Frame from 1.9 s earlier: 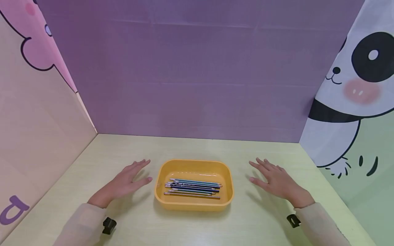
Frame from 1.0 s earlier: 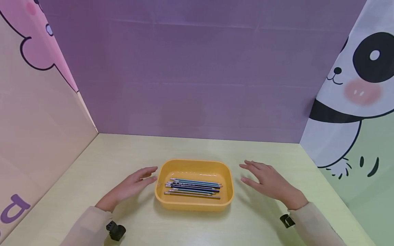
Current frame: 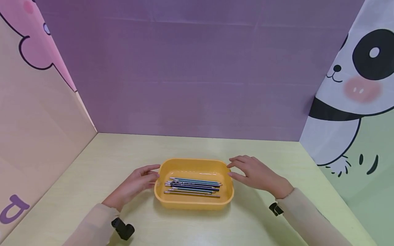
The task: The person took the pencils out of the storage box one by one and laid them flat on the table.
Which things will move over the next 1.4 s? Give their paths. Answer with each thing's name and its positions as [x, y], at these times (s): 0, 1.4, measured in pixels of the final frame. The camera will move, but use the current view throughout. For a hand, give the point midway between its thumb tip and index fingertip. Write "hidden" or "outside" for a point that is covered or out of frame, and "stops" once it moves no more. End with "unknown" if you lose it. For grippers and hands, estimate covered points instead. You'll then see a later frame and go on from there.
right hand: [223, 171] [198, 169]

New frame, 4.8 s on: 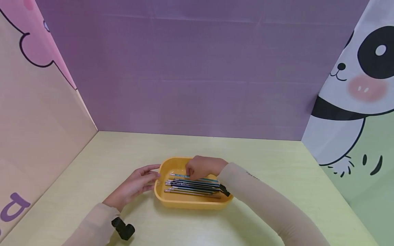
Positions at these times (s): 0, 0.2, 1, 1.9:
light blue pencil: [196, 178] [196, 177] [198, 175] [208, 170]
right hand: [184, 178] [185, 178] [186, 174] [196, 169]

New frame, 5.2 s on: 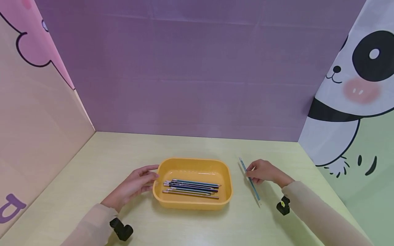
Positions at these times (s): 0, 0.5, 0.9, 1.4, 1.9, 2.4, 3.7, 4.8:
right hand: [239, 173] [239, 174] [240, 174] [240, 169] [239, 165] [236, 163] [214, 161] [194, 164]

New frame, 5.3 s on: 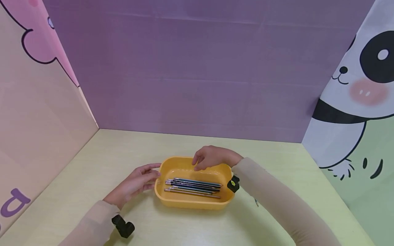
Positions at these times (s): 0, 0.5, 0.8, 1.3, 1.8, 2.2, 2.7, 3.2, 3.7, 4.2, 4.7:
right hand: [189, 167] [185, 173] [184, 177] [183, 180] [184, 181] [184, 181] [185, 182] [186, 182] [186, 180] [184, 177] [186, 173]

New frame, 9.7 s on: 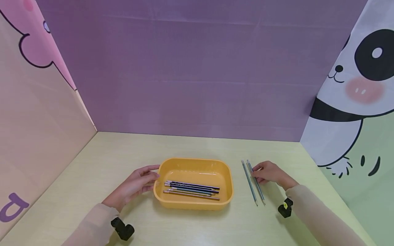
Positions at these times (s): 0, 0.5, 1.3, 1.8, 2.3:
right hand: [245, 173] [244, 172] [243, 165] [240, 158] [230, 157]

